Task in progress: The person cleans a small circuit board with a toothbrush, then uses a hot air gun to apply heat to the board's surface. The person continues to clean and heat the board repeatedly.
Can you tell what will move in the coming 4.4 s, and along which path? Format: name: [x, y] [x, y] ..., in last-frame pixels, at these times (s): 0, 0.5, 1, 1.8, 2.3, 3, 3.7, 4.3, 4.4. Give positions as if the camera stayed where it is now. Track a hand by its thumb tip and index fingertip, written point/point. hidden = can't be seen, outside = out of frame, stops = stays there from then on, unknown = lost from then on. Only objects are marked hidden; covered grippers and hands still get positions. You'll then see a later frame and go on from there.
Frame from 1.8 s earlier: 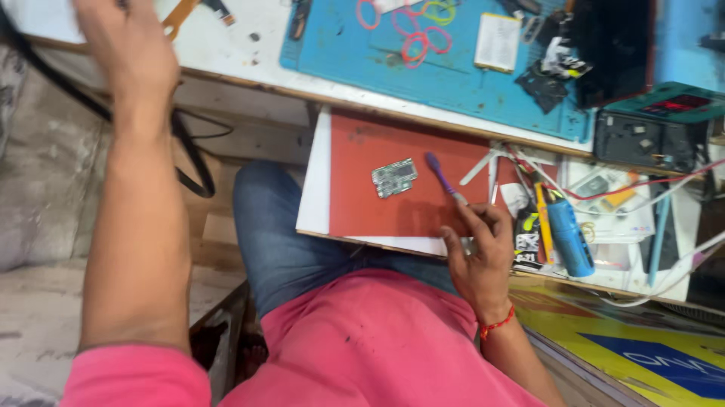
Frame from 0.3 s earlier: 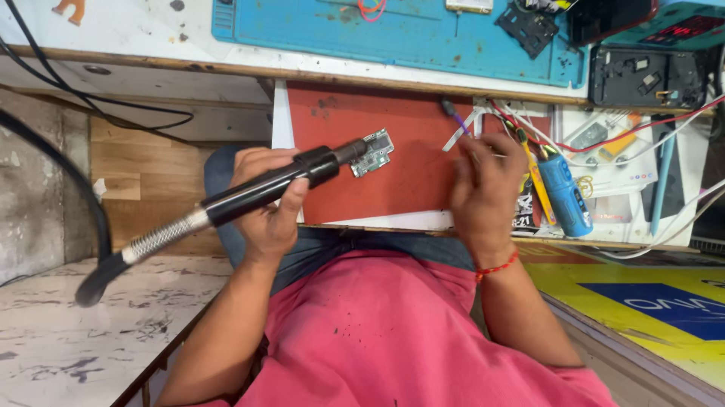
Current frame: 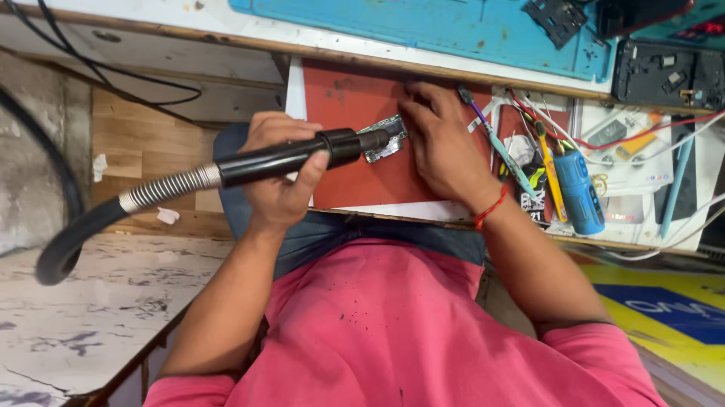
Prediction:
black hot air gun: [283, 159] [287, 154] [281, 171] [287, 167] [284, 174] [291, 169] [298, 176] [276, 163] [286, 170]
right hand: [411, 132]/[404, 104] [420, 140]/[399, 109] stops

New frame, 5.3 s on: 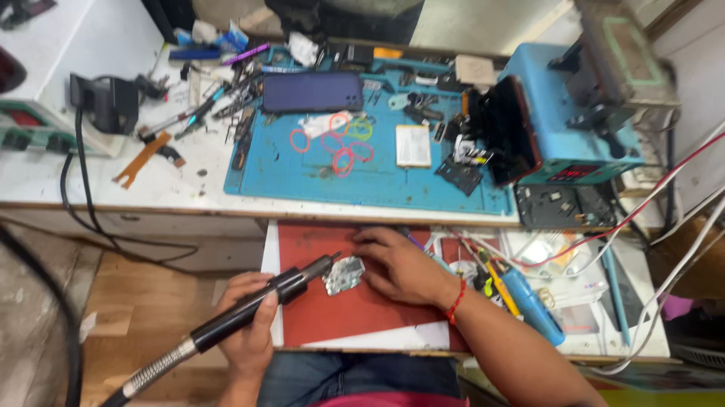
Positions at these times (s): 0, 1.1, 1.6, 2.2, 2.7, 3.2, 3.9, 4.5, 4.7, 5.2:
black hot air gun: [249, 309] [274, 311] [260, 309] [258, 314] [249, 301] [249, 299] [253, 300] [255, 308] [258, 306] [261, 311]
right hand: [368, 277]/[354, 252] [372, 276]/[356, 252] [367, 272]/[353, 248] [359, 272]/[345, 249] [360, 259]/[349, 236] [358, 262]/[346, 238] stops

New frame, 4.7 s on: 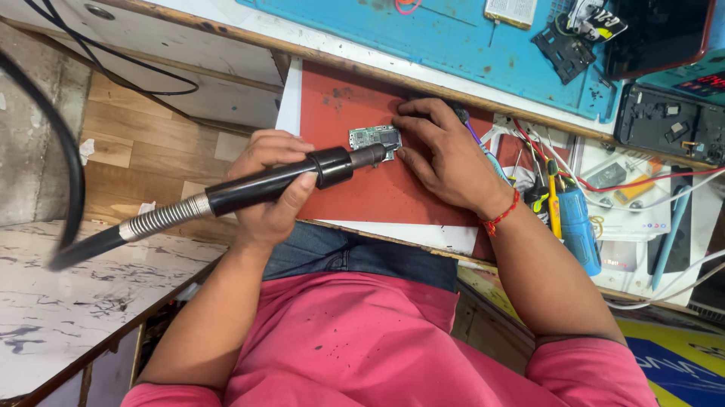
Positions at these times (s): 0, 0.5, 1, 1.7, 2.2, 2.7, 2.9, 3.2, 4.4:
black hot air gun: [279, 182] [282, 188] [281, 196] [270, 194] [270, 158] [276, 181] [268, 178] [273, 185] [273, 194]
left hand: [306, 167]/[292, 153] [307, 173]/[294, 160] [311, 178]/[300, 165] [295, 178]/[288, 167] [302, 164]/[291, 149] [309, 175]/[295, 161] [307, 175]/[294, 162] stops

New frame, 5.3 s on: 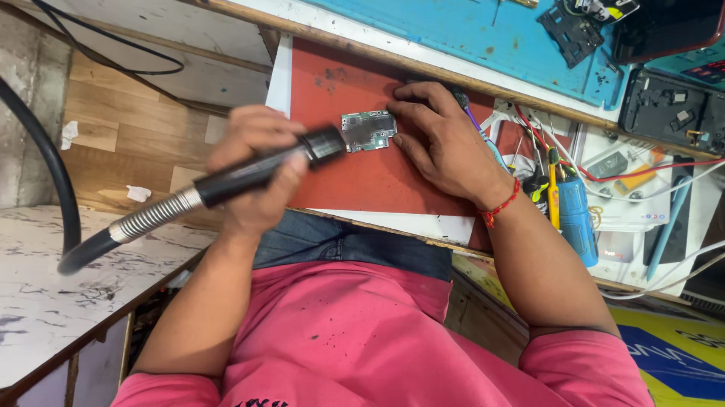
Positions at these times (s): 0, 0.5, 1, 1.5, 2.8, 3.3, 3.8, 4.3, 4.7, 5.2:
black hot air gun: [270, 167] [268, 170] [273, 174] [266, 175] [259, 158] [260, 168] [268, 175] [260, 172] [264, 164] [271, 172]
left hand: [303, 159]/[288, 145] [298, 155]/[285, 143] [300, 155]/[287, 141] [298, 150]/[283, 139] [291, 149]/[281, 140] [288, 150]/[277, 139] [292, 159]/[279, 148] [292, 158]/[280, 145] [292, 151]/[279, 140] [299, 155]/[284, 140]

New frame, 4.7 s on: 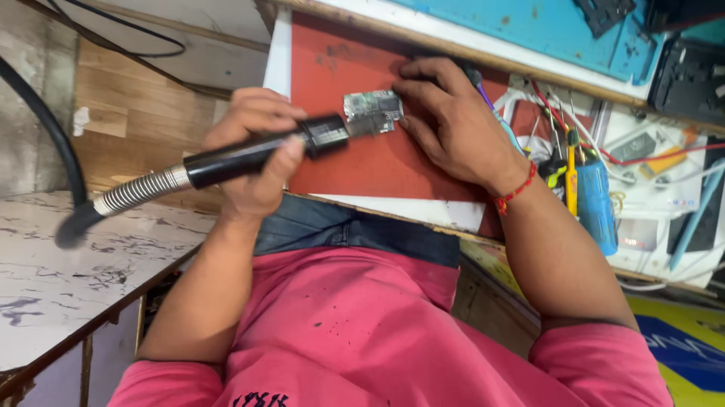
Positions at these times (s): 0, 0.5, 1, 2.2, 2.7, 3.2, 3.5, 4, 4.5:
black hot air gun: [266, 153] [274, 161] [274, 162] [284, 162] [276, 164] [284, 170] [268, 146] [276, 147] [267, 143]
left hand: [295, 138]/[282, 127] [302, 142]/[287, 127] [302, 145]/[288, 126] [306, 145]/[291, 130] [303, 141]/[292, 125] [310, 150]/[297, 135] [300, 132]/[289, 121] [313, 139]/[300, 124] [301, 133]/[289, 118]
right hand: [404, 126]/[397, 85] [405, 123]/[398, 85] [404, 123]/[398, 82] [412, 126]/[405, 87] [415, 125]/[408, 86] [418, 128]/[412, 92] [418, 124]/[412, 84] stops

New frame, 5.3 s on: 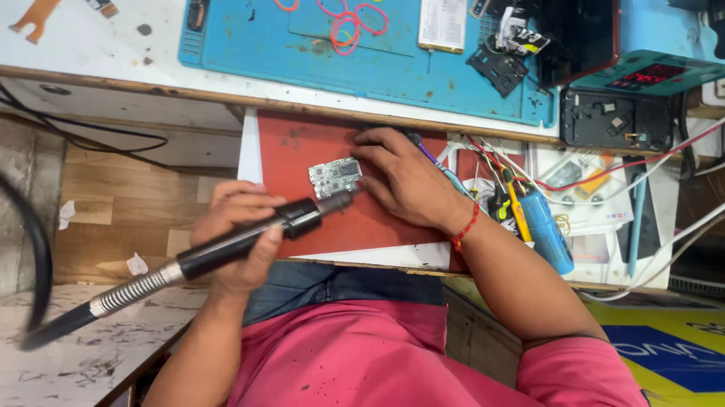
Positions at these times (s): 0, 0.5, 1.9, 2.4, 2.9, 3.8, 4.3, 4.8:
black hot air gun: [249, 240] [248, 237] [244, 235] [242, 231] [245, 233] [246, 236] [237, 229] [230, 222]

